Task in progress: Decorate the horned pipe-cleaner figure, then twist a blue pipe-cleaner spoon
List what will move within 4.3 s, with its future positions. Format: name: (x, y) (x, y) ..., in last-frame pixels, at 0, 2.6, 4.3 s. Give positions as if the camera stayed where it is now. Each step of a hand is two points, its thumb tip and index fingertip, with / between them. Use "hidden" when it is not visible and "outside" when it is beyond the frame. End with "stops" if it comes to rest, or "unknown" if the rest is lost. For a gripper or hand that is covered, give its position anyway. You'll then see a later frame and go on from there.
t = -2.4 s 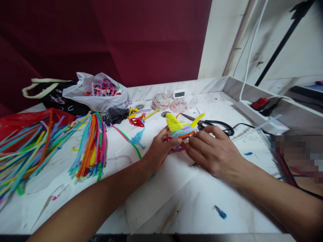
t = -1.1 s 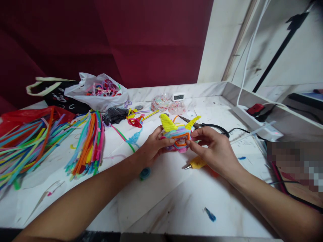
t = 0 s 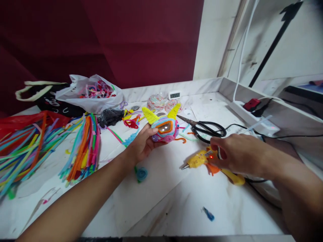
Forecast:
yellow hot glue gun: (209, 160) (231, 128) hidden
left hand: (159, 129)/(161, 119) (150, 127)/(156, 119) (157, 130)/(163, 121)
right hand: (213, 157)/(215, 153) (212, 146)/(218, 137) unknown

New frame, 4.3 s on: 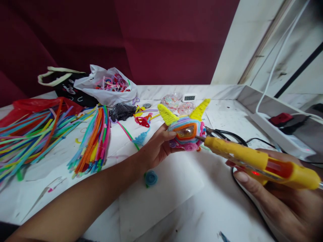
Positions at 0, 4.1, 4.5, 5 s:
multicolored pipe-cleaner figure with yellow horns: (186, 132) (182, 133) (174, 126) (177, 129)
yellow hot glue gun: hidden (255, 157) (233, 141) (222, 148)
left hand: (177, 132)/(182, 123) (181, 132)/(176, 124) (173, 126)/(168, 120) (176, 130)/(170, 122)

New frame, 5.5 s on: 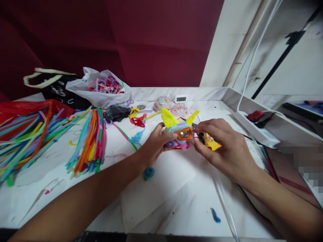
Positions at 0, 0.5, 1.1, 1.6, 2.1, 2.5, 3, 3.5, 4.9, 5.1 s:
multicolored pipe-cleaner figure with yellow horns: (181, 134) (182, 137) (183, 140) (183, 141) (183, 141) (183, 143) (182, 145) stops
left hand: (179, 134)/(176, 123) (185, 139)/(176, 127) (184, 141)/(179, 129) (185, 143)/(178, 130) (185, 143)/(180, 132) (185, 145)/(179, 133) (184, 147)/(179, 136) (184, 147)/(181, 134) (182, 149)/(178, 136) (181, 147)/(177, 134)
right hand: (196, 140)/(194, 133) (190, 146)/(191, 134) (191, 146)/(191, 137) (188, 147)/(191, 137) (190, 147)/(190, 138) (188, 150)/(191, 141) (187, 152)/(189, 144) (188, 152)/(189, 144) (187, 153)/(187, 146) (186, 152)/(186, 144)

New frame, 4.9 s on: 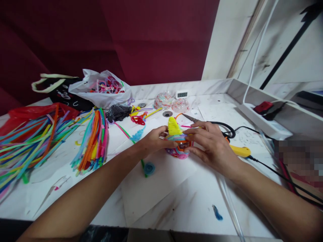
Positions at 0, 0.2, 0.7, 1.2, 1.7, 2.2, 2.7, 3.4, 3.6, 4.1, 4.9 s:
left hand: (180, 145)/(177, 133) (179, 144)/(176, 130) (175, 143)/(170, 133) (174, 142)/(164, 134) (172, 141)/(169, 138) (172, 142)/(174, 140) (172, 145)/(177, 143) (173, 145)/(177, 143) (172, 145)/(176, 143) (173, 145)/(175, 142) (172, 146)/(173, 143)
right hand: (186, 150)/(185, 142) (185, 148)/(184, 141) (181, 146)/(181, 139) stops

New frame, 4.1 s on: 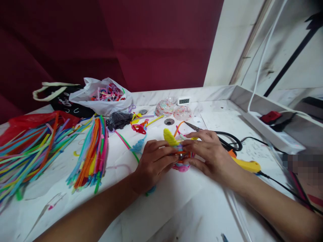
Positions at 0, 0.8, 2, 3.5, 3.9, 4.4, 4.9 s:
yellow hot glue gun: (242, 163) (242, 163) (242, 163) (242, 163) (219, 154) (244, 140) (232, 151)
right hand: (186, 160)/(185, 154) (185, 160)/(183, 153) (184, 160)/(183, 152) (243, 181)/(230, 173) (232, 166)/(217, 149) (245, 156)/(248, 139) (224, 168)/(224, 148)

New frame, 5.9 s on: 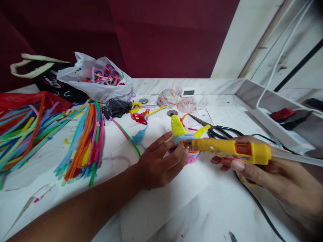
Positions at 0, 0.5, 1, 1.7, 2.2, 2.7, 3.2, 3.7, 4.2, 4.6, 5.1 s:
yellow hot glue gun: (230, 150) (227, 150) (227, 150) (227, 150) (226, 149) (229, 151) (232, 149) (242, 147) (255, 139) (246, 132) (235, 139)
right hand: (229, 165)/(220, 153) (226, 166)/(219, 155) (227, 164)/(221, 152) (226, 164)/(222, 155) (224, 163)/(222, 155) (228, 164)/(225, 157) (231, 165)/(226, 158) (242, 160)/(232, 157) (252, 150)/(243, 141) (242, 141)/(245, 125) (236, 147)/(228, 133)

